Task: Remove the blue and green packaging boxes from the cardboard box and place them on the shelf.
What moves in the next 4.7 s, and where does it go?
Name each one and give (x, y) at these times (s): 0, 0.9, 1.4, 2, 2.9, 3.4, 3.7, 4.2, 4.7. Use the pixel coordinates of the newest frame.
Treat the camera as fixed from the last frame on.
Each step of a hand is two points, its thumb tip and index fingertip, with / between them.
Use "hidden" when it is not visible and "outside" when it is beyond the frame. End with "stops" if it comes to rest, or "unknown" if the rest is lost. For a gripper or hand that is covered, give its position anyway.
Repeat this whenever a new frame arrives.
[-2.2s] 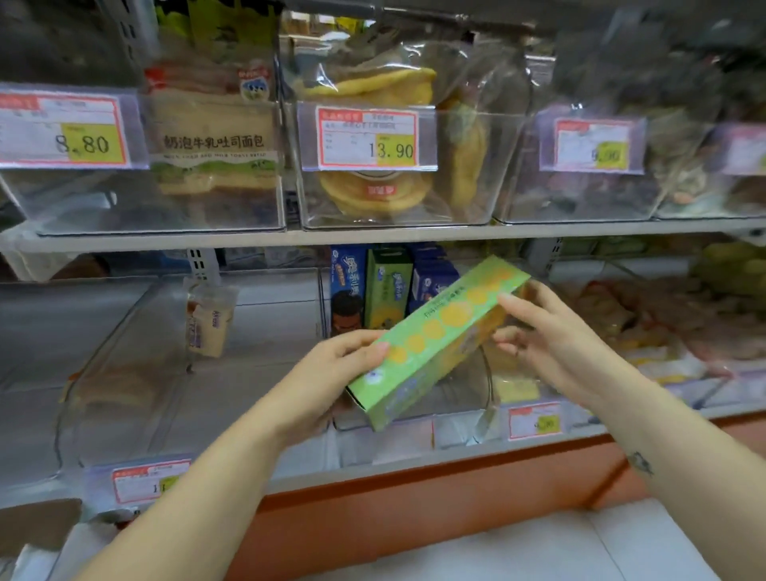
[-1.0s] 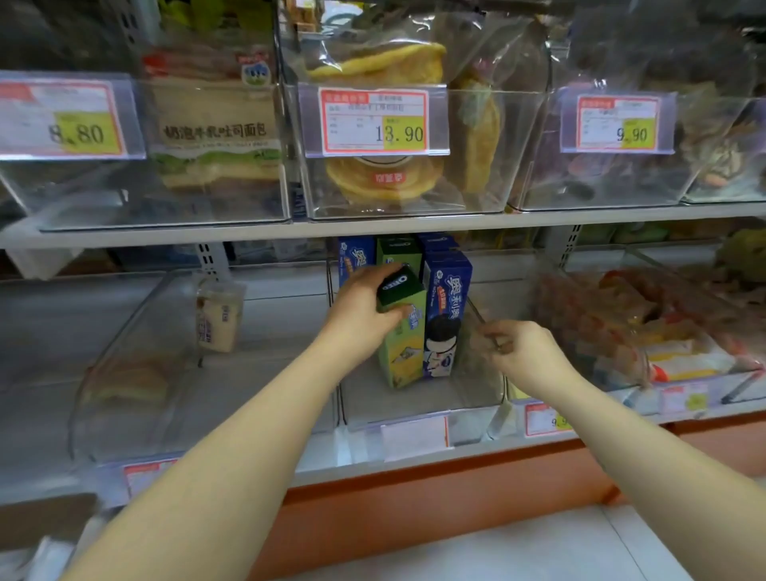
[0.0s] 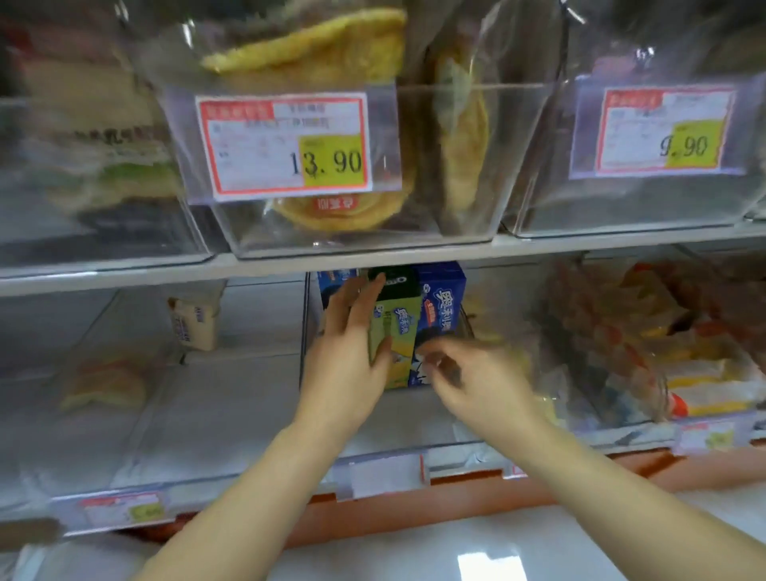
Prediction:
green Oreo box: (395, 326) (399, 345) stops

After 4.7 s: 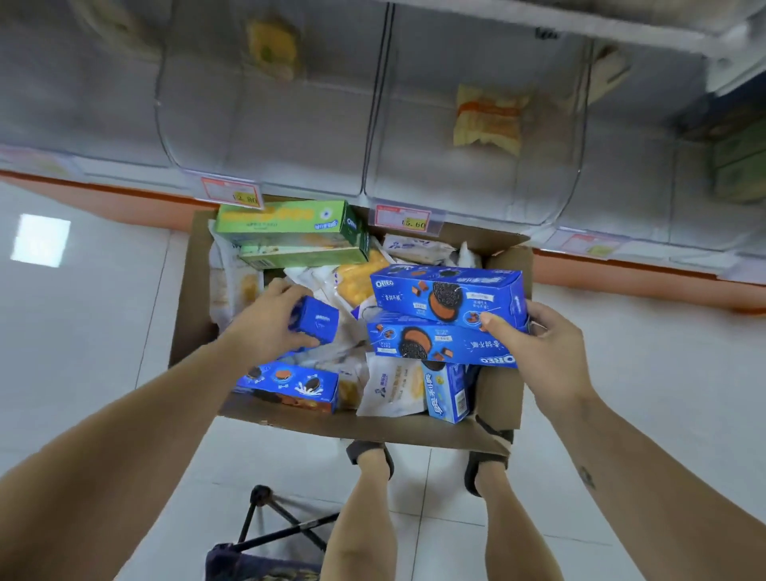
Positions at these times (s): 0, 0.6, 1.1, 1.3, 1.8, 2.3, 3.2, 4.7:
blue chocolate Oreo box: (449, 297) outside outside outside outside outside outside outside
blue chocolate Oreo box: (440, 343) (750, 408) outside outside outside outside outside outside
blue chocolate Oreo box: (311, 321) outside hidden outside outside outside outside outside
left hand: (315, 344)/(309, 298) (700, 333)/(661, 246) outside outside outside outside outside outside
right hand: (480, 311)/(497, 302) outside outside outside outside outside outside outside

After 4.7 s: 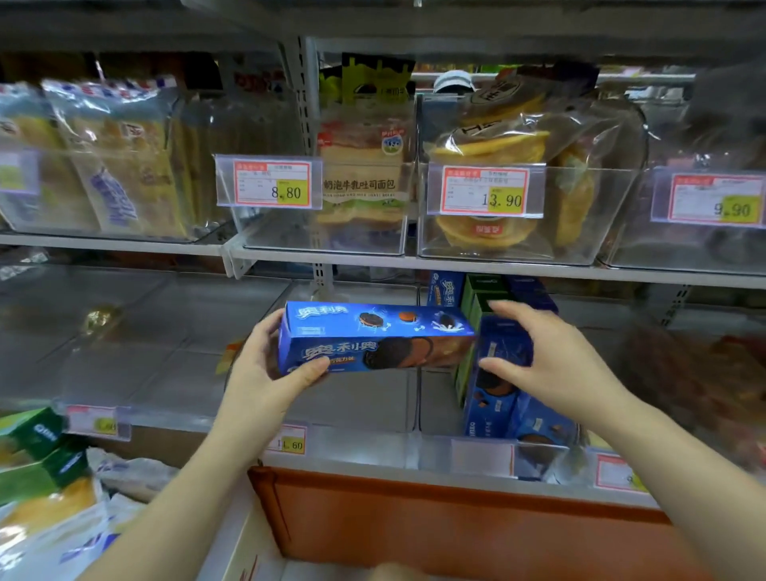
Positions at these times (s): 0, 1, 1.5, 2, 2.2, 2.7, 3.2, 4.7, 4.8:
blue chocolate Oreo box: (496, 383) (505, 375) (505, 364) (482, 372) (456, 362) (469, 342) (478, 337) (481, 319) (481, 319)
blue chocolate Oreo box: (545, 422) (545, 422) (545, 422) (545, 422) (545, 422) (545, 422) (545, 422) (522, 402) (526, 407)
blue chocolate Oreo box: (377, 339) (467, 316) (470, 294) stops
left hand: (331, 362)/(298, 309) (445, 319)/(448, 272) (449, 351)/(451, 354) (461, 366)/(463, 361) (444, 372)/(437, 344) (429, 361)/(417, 332) (475, 365)/(474, 295) (486, 383)/(479, 375) (495, 389)/(477, 370)
right hand: (477, 356)/(484, 297) (514, 354)/(492, 326) (503, 379)/(488, 326) (510, 463)/(493, 390) (497, 400)/(505, 339) (525, 367)/(538, 321) (472, 358)/(462, 291) (597, 457)/(572, 405) (610, 498)/(588, 423)

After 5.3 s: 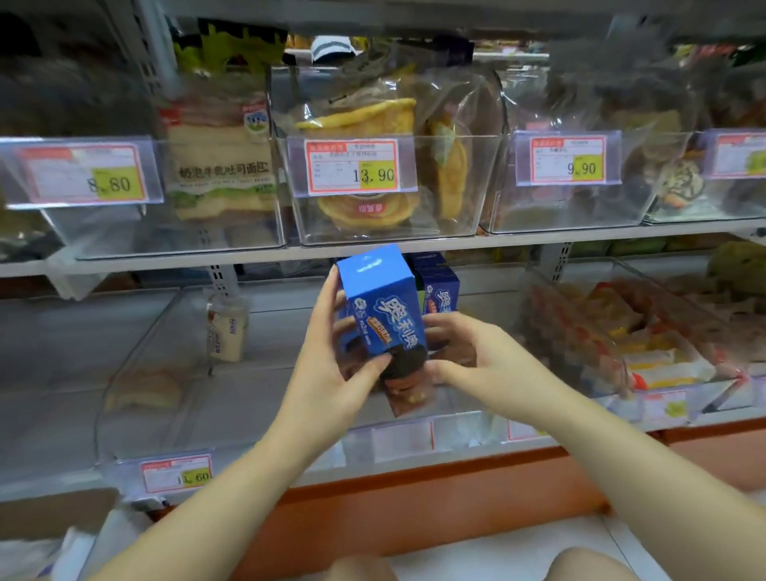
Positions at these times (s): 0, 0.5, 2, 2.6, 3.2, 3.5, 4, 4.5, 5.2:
blue chocolate Oreo box: (389, 329) (354, 354) (358, 337) stops
left hand: (383, 355)/(344, 273) (356, 342)/(342, 296) (137, 382)/(175, 348) outside outside outside outside outside outside
right hand: (421, 359)/(409, 312) (364, 361)/(365, 323) (248, 373)/(224, 376) outside outside outside outside outside outside/(17, 527)

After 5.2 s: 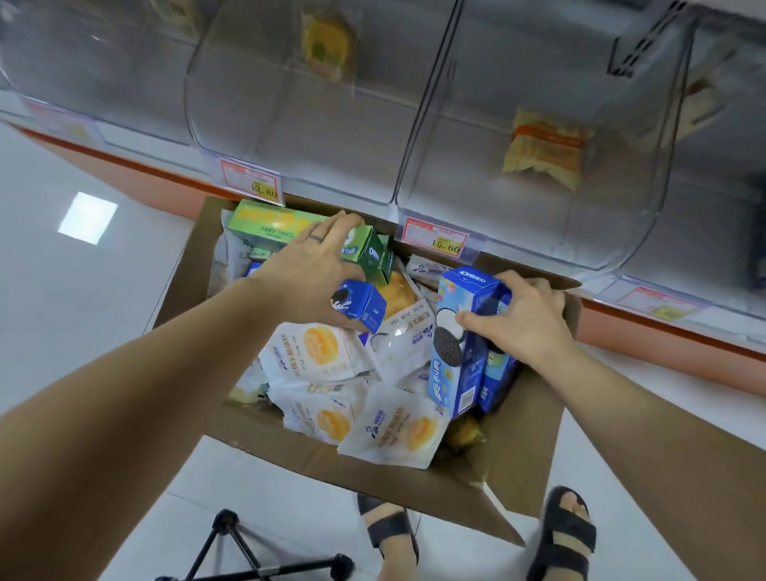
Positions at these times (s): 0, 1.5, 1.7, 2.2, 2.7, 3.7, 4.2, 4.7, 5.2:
blue and brown Oreo box: (356, 303) outside outside outside outside outside outside outside outside
light blue Oreo box: (460, 341) outside outside outside outside hidden hidden hidden outside
blue birthday cake Oreo box: (498, 365) hidden outside outside outside outside stops
green Oreo box: (305, 234) outside outside outside outside outside outside outside outside
left hand: (366, 322)/(365, 275) outside outside outside outside outside outside outside outside
right hand: (456, 311)/(488, 273) outside outside outside outside outside outside outside outside

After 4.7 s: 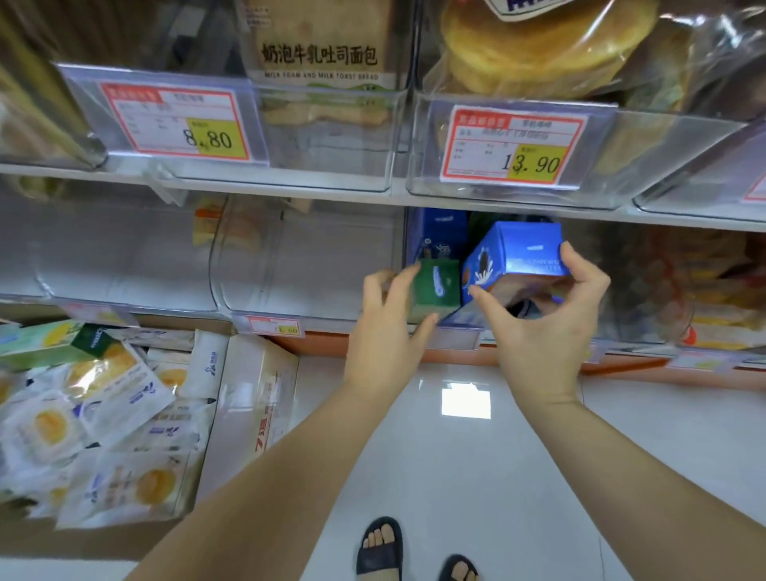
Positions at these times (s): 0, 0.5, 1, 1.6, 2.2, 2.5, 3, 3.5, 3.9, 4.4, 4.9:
blue and brown Oreo box: (509, 266) (486, 292) (496, 307) (493, 325) (503, 353) (529, 365) (529, 365) (529, 365) (531, 359) (500, 342) (506, 351)
light blue Oreo box: hidden (521, 260) (521, 260) (521, 260) (521, 260) (521, 260) (521, 260) (521, 260) (521, 260) (521, 260) (506, 253)
blue birthday cake Oreo box: (551, 319) (551, 319) (570, 279) (530, 304) (645, 312) (655, 305) (710, 328) (732, 347) (656, 332) (533, 280) (531, 319)
green Oreo box: (433, 287) (434, 261) (411, 274) (411, 274) (411, 274) (411, 274) (411, 274) (411, 274) (421, 301) (424, 314) (439, 340)
left hand: (436, 312)/(416, 253) (455, 326)/(472, 272) (523, 272)/(517, 251) (521, 242)/(516, 221) (545, 266)/(551, 233) (580, 279)/(592, 224) (640, 300)/(619, 265) (641, 313)/(617, 261) (549, 322)/(517, 236) (510, 295)/(503, 225) (490, 320)/(485, 269)
right hand: (472, 286)/(562, 243) (528, 317)/(552, 273) (556, 280)/(572, 231) (508, 276)/(526, 229) (715, 338)/(759, 312) (728, 350)/(765, 337) outside outside (662, 304)/(717, 248) (525, 261)/(543, 207) (491, 257)/(489, 205)

